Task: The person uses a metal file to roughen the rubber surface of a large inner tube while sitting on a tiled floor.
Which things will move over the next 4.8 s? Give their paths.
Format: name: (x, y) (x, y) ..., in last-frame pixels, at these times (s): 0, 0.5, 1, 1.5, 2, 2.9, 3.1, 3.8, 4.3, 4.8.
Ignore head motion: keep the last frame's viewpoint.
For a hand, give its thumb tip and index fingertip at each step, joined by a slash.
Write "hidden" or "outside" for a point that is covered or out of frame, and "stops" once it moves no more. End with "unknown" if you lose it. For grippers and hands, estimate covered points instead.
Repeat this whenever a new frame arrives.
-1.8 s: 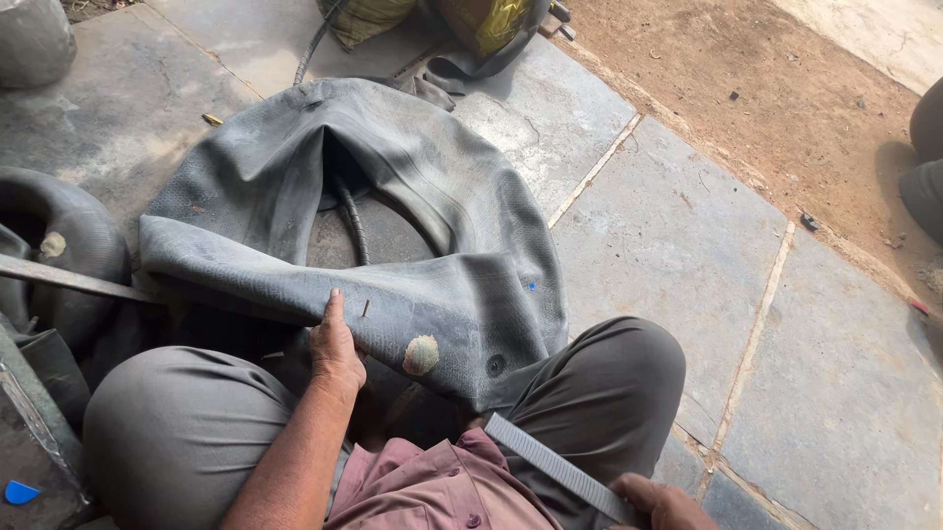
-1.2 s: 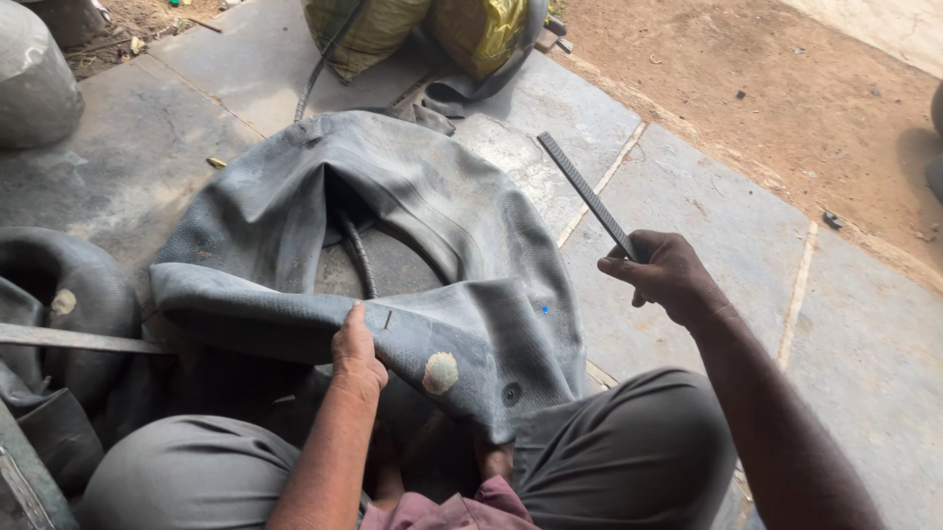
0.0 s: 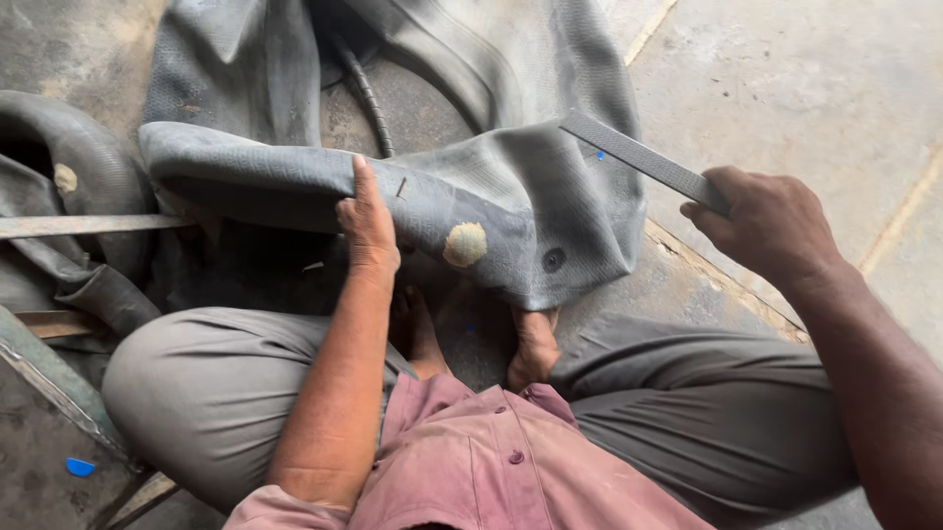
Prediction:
large gray deflated inner tube: (420, 174) (412, 177) (386, 150) (409, 175) (418, 171) (410, 174) (400, 186) (390, 180) stops
flat metal file: (648, 163) (873, 252) (921, 331) (805, 250) (683, 218) (694, 221) (679, 215) (431, 267) (445, 271) (435, 268)
left hand: (357, 155)/(381, 186) (303, 162)/(336, 156) (260, 154)/(309, 136) (301, 151)/(340, 135) (321, 162)/(353, 152) (359, 200)/(368, 211) (376, 238)/(383, 248) (373, 221)/(364, 259) (374, 231)/(352, 242) (447, 252)/(456, 197)
right hand: (683, 214)/(710, 211) (859, 289)/(898, 297) (900, 365)/(939, 372) (790, 274)/(817, 283) (670, 234)/(692, 241) (675, 240)/(690, 249) (671, 239)/(687, 244) (461, 280)/(472, 233) (459, 279)/(471, 230) (473, 267)/(487, 232)

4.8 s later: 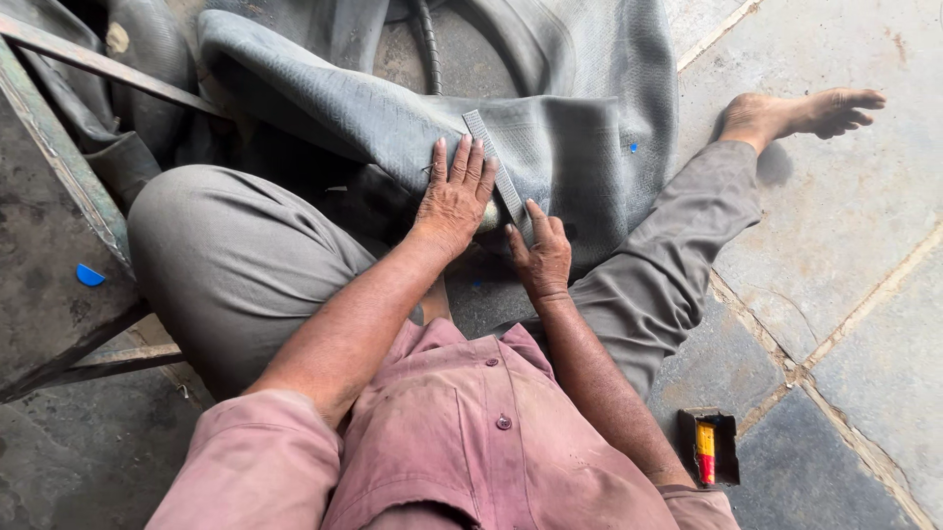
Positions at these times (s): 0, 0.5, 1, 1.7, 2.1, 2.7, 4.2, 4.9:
large gray deflated inner tube: (449, 118) (457, 118) (464, 121) (467, 108) (470, 109) (465, 105) (466, 93) (467, 104)
flat metal file: (497, 172) (453, 153) (391, 187) (391, 187) (391, 187) (391, 187) (461, 174) (464, 172)
left hand: (482, 201)/(505, 148) (503, 219)/(522, 163) (516, 223)/(522, 171) (501, 225)/(513, 165) (506, 209)/(516, 163) (496, 226)/(512, 161) (485, 219)/(508, 159) (515, 231)/(492, 170)
right hand: (504, 221)/(526, 189) (494, 200)/(516, 164) (455, 248)/(452, 203) (447, 256)/(450, 196) (439, 267)/(429, 219) (459, 246)/(474, 186) (508, 225)/(510, 187) (502, 223)/(507, 187)

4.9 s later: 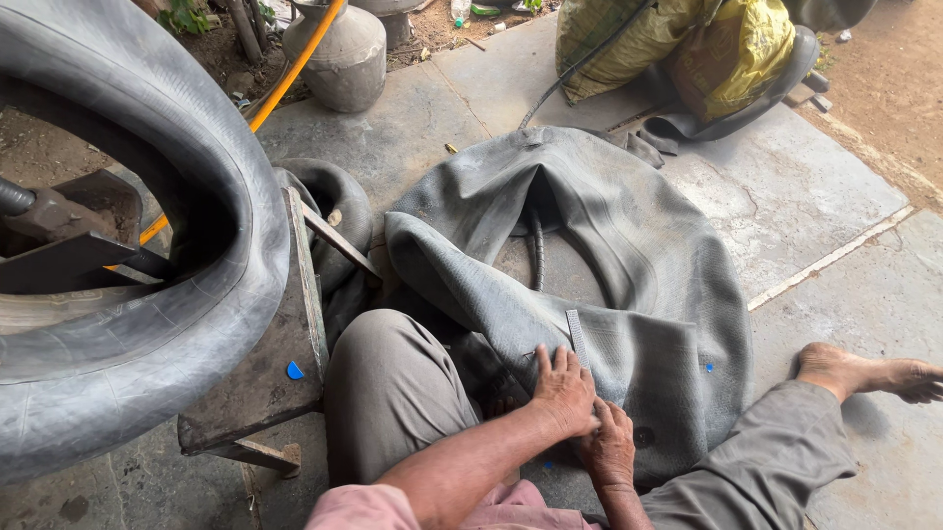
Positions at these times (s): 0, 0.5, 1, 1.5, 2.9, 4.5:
large gray deflated inner tube: (567, 309) (560, 311) (568, 313) (567, 312) (549, 319) (631, 329)
flat metal file: (584, 365) (595, 368) (595, 368) (569, 379) (537, 390) outside
left hand: (595, 424)/(580, 365) (519, 334)/(476, 341) (534, 307)/(523, 335) (540, 307)/(531, 341) (537, 309)/(525, 348) (577, 294)/(568, 299)
right hand: (584, 415)/(591, 383) (584, 415)/(595, 383) (588, 413)/(605, 377) (591, 413)/(603, 377) (596, 415)/(595, 391) (872, 328)/(838, 321)

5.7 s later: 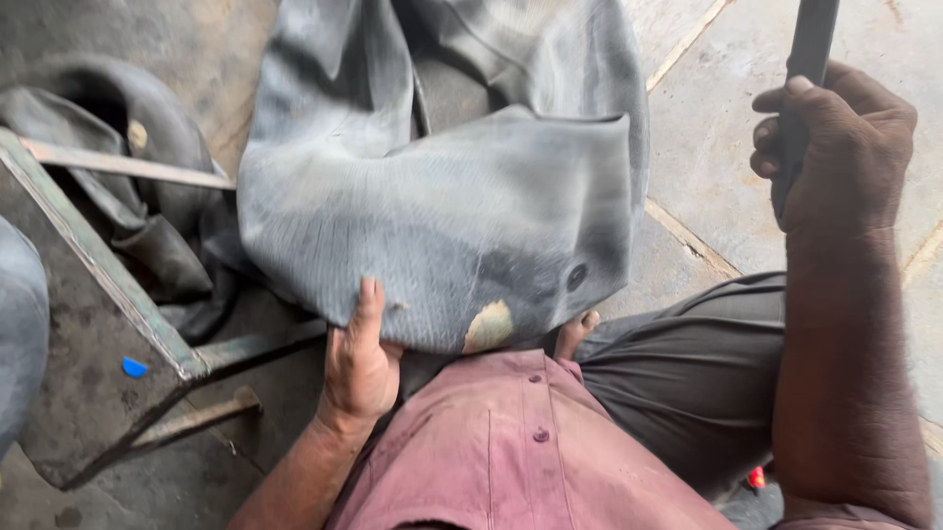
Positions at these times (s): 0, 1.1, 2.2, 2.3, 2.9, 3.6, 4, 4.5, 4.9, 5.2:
large gray deflated inner tube: (442, 169) (431, 179) (426, 184) (425, 186) (424, 186) (478, 211) (482, 217) (478, 221) (459, 203) (446, 191)
flat metal file: (809, 59) (498, 164) (478, 186) (486, 181) (509, 177) outside (878, 442) (864, 445) (789, 354) (654, 191)
small thin wooden stick: (398, 305) (440, 257) (434, 254) (434, 254) (425, 250) outside (799, 478) hidden hidden hidden
left hand: (391, 314)/(383, 269) (443, 300)/(419, 333) (451, 290)/(435, 298) (452, 291)/(438, 311) (445, 289)/(445, 315) (362, 301)/(347, 302) (317, 290)/(318, 287) (315, 285)/(311, 287) (423, 293)/(412, 309) (446, 292)/(446, 305)
right hand: (795, 98)/(779, 77) (479, 254)/(479, 217) (463, 266)/(463, 221) (465, 265)/(469, 219) (472, 252)/(483, 206) outside (824, 486)/(830, 477) (813, 470)/(818, 482) unknown

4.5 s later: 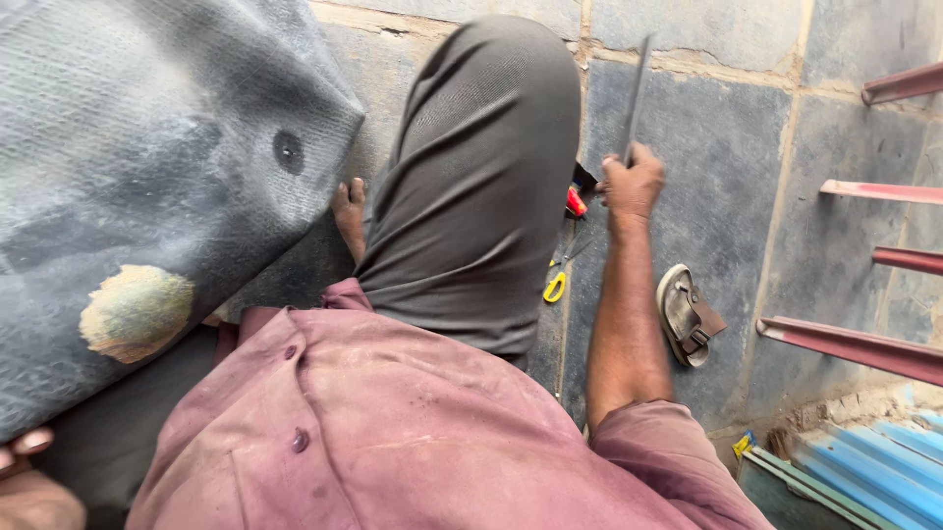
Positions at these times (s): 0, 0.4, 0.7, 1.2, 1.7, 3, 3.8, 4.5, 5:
large gray deflated inner tube: (133, 162) outside outside outside outside outside outside outside outside
flat metal file: (637, 103) (513, 76) outside outside outside (79, 203) (119, 231) (190, 229) (195, 252)
left hand: outside (25, 363)/(39, 391) (33, 346)/(62, 356) (66, 339)/(97, 351) (82, 329)/(109, 348) (57, 300)/(68, 314) (67, 294)/(29, 280) (54, 299)/(30, 299) (68, 293)/(95, 337)

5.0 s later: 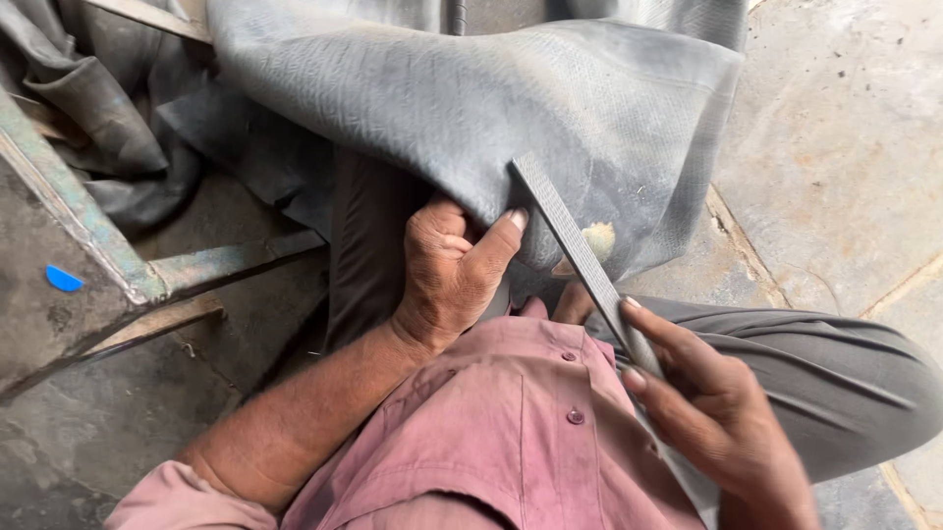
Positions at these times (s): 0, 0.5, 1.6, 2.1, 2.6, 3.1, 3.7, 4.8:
flat metal file: (584, 262) (576, 252) (547, 166) (555, 175) (576, 197) (591, 219) (589, 268) (544, 169)
left hand: (518, 218)/(493, 247) (526, 215)/(512, 246) (522, 214)/(512, 219) (524, 218)/(501, 235) (528, 215)/(520, 231) (527, 216)/(520, 221) (528, 217)/(508, 244) (521, 214)/(505, 222)
right hand: (612, 358)/(619, 278) (610, 353)/(615, 282) (593, 296)/(599, 231) (603, 307)/(609, 240) (617, 323)/(622, 250) (629, 347)/(631, 273) (630, 375)/(630, 297) (593, 306)/(602, 245)

